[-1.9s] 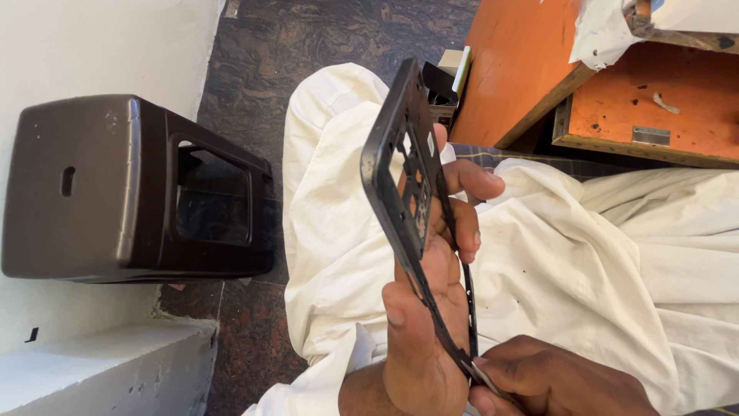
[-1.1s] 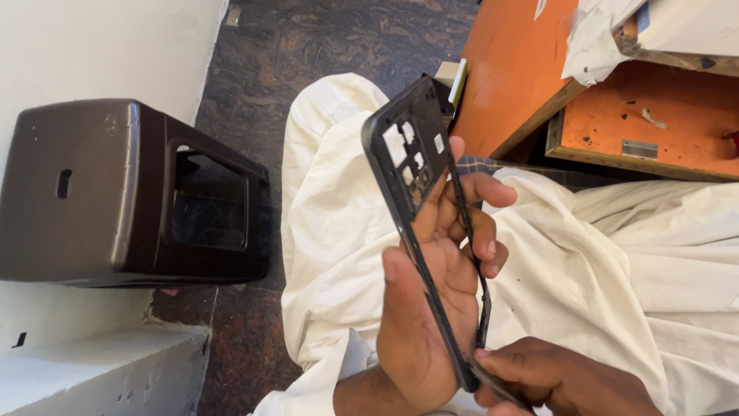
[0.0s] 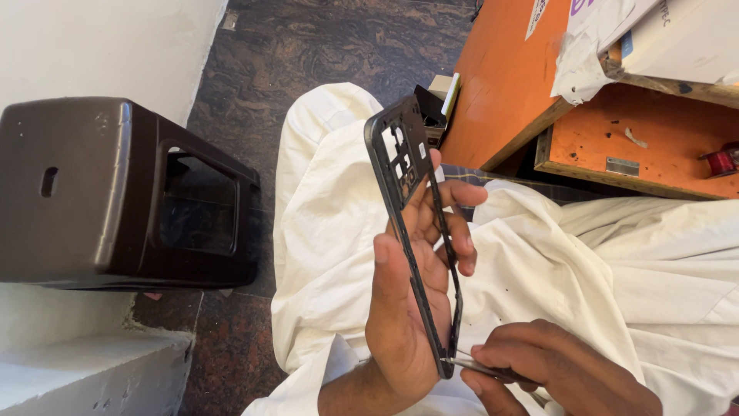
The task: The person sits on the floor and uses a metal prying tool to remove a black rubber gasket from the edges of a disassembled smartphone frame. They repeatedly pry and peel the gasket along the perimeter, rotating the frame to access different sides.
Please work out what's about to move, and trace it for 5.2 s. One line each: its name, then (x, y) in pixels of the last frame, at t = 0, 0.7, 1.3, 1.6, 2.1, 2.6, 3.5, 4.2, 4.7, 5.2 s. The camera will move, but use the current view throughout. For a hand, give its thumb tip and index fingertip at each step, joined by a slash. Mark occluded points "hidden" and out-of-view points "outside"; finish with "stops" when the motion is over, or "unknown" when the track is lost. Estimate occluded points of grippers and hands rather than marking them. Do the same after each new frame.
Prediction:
black smartphone frame: (421, 237) (369, 307) (360, 338) (362, 352) (388, 344) (355, 284) (379, 245) (416, 235) (430, 238) (440, 239)
metal tweezers: (491, 370) (475, 400) outside outside (463, 405) (470, 380) (472, 378) (457, 355) (488, 363) (492, 351)
left hand: (367, 241)/(434, 157) (376, 299)/(373, 169) (439, 406)/(385, 207) (376, 358)/(401, 216) (400, 368)/(422, 205) (369, 407)/(327, 191) (372, 320)/(386, 158) (387, 264)/(430, 160) (399, 251)/(449, 166) (421, 252)/(469, 178)
right hand: (466, 371)/(484, 350) (461, 398)/(471, 394) outside outside outside (465, 387)/(475, 365) (457, 385)/(472, 369) (470, 354)/(466, 340) (470, 378)/(473, 342) (488, 359)/(486, 339)

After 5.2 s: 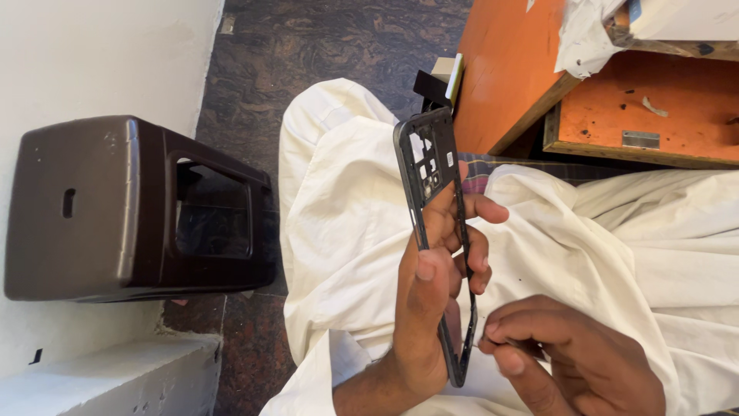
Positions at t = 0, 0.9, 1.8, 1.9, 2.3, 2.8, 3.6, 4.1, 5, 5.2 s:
black smartphone frame: (441, 237) (423, 231) (441, 245) (442, 244) (463, 248) (471, 265) (485, 277) (495, 284) (507, 282) (512, 280)
metal tweezers: (508, 344) (555, 320) hidden hidden hidden hidden (551, 307) (555, 317) (549, 313) (548, 313)
left hand: (418, 255)/(470, 168) (382, 231)/(454, 164) (375, 225)/(500, 178) (379, 227)/(500, 183) (409, 229)/(502, 206) (463, 239)/(462, 221) (495, 282)/(477, 251) (503, 295)/(491, 261) (499, 299)/(503, 265) (502, 301)/(510, 262)
right hand: (504, 353)/(501, 333) (514, 328)/(514, 319) (504, 305)/(501, 303) (505, 304)/(502, 305) (516, 307)/(513, 307) (523, 334)/(538, 341) (542, 313)/(550, 285) (537, 308)/(545, 290) stops

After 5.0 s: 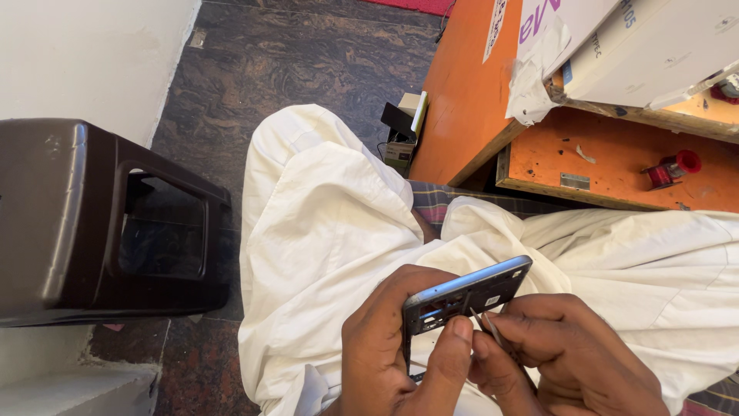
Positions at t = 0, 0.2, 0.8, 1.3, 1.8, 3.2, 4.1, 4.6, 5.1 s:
black smartphone frame: (462, 306) (466, 304) (474, 290) (471, 289) (462, 293) (451, 302) (470, 323) (475, 313) (452, 310)
metal tweezers: (499, 337) (498, 337) (483, 313) (485, 303) (510, 313) (630, 291) (567, 306) (541, 310) (508, 285)
left hand: (455, 323)/(459, 290) (457, 325)/(465, 287) (454, 316)/(465, 278) (449, 308)/(460, 265) (437, 295)/(448, 254) (424, 277)/(433, 239) (462, 321)/(477, 265) (477, 329)/(483, 263) (420, 249)/(482, 232)
right hand: (488, 334)/(493, 319) (486, 334)/(493, 319) (485, 320)/(496, 304) (496, 315)/(496, 303) (521, 319)/(518, 310) (645, 288)/(634, 286) (527, 289)/(540, 277) (511, 309)/(516, 286) (500, 298)/(504, 275)

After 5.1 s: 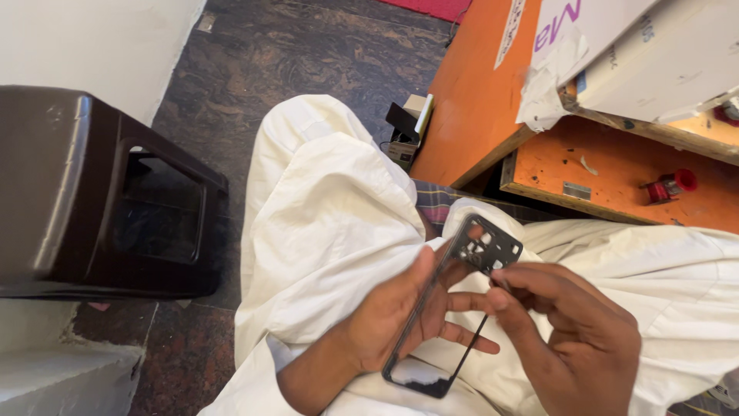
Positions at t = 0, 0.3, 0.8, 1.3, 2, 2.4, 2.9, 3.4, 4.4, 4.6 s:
black smartphone frame: (450, 306) (419, 265) (391, 256) (393, 250) (391, 251) (396, 254) (402, 254) (403, 257) (390, 255) (388, 255)
metal tweezers: (506, 287) (470, 302) (429, 350) (435, 360) (437, 395) (437, 404) (445, 411) (437, 414) (441, 398) (440, 396)
left hand: (424, 244)/(484, 233) (381, 216)/(448, 202) (351, 220)/(394, 178) (343, 215)/(387, 159) (336, 258)/(399, 160) (339, 272)/(407, 162) (347, 262)/(399, 152) (351, 293)/(396, 160) (353, 262)/(372, 162) (355, 274)/(368, 161)
right hand: (498, 299)/(503, 276) (470, 327)/(466, 295) (430, 374)/(427, 330) (433, 380)/(436, 342) (436, 410)/(446, 388) outside/(448, 398) outside/(458, 402) (437, 413)/(429, 399) (429, 412)/(437, 377) (428, 407)/(436, 382)

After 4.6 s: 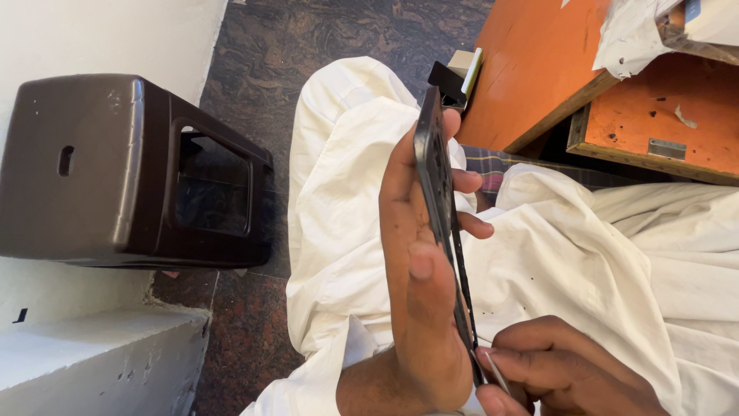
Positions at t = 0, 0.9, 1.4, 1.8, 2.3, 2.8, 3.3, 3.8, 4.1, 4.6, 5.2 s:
black smartphone frame: (447, 231) (486, 241) (487, 244) (473, 240) (488, 255) (474, 247) (474, 249) (475, 262) (469, 261) (469, 265) (472, 303)
metal tweezers: (497, 373) (495, 393) (519, 383) (512, 361) (508, 344) (517, 370) (507, 356) (558, 351) (580, 350) (574, 353) hidden
left hand: (414, 255)/(419, 126) (424, 296)/(486, 141) (446, 273)/(467, 129) (436, 243)/(446, 135) (456, 250)/(485, 149) (417, 277)/(468, 146) (413, 274)/(469, 147) (410, 233)/(488, 157) (399, 212)/(486, 158) (423, 218)/(484, 163) (508, 252)/(546, 274)
right hand: (484, 384)/(493, 360) (496, 411)/(491, 380) (514, 404)/(507, 368) (526, 384)/(520, 349) (503, 363)/(518, 328) (490, 385)/(505, 347) (497, 359)/(500, 338) (538, 344)/(541, 331) (543, 327)/(545, 316) (523, 337)/(528, 303) (575, 256)/(595, 230)

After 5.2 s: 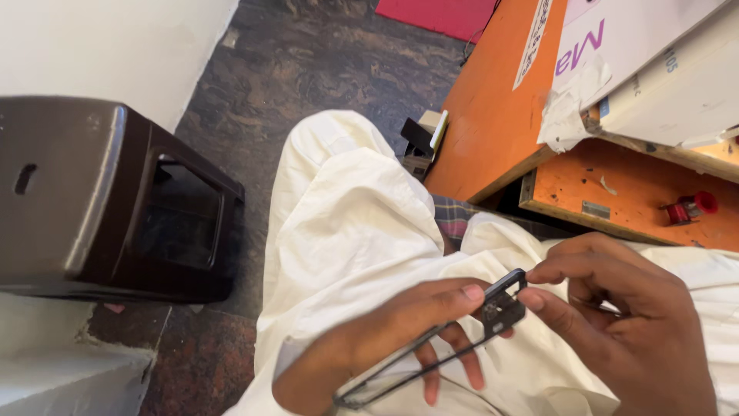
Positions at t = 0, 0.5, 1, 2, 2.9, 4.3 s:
black smartphone frame: (439, 341) (417, 308) (401, 309) (404, 377) (399, 392) (400, 393)
metal tweezers: hidden hidden hidden (504, 404) outside outside
left hand: (472, 291)/(504, 314) (437, 289)/(476, 269) (442, 290)/(459, 286) (461, 382)/(467, 364) (471, 401)/(471, 383) (479, 411)/(477, 392)
right hand: (527, 298)/(543, 276) (547, 317)/(536, 308) (498, 403)/(466, 371) outside/(503, 389) outside/(507, 415) outside

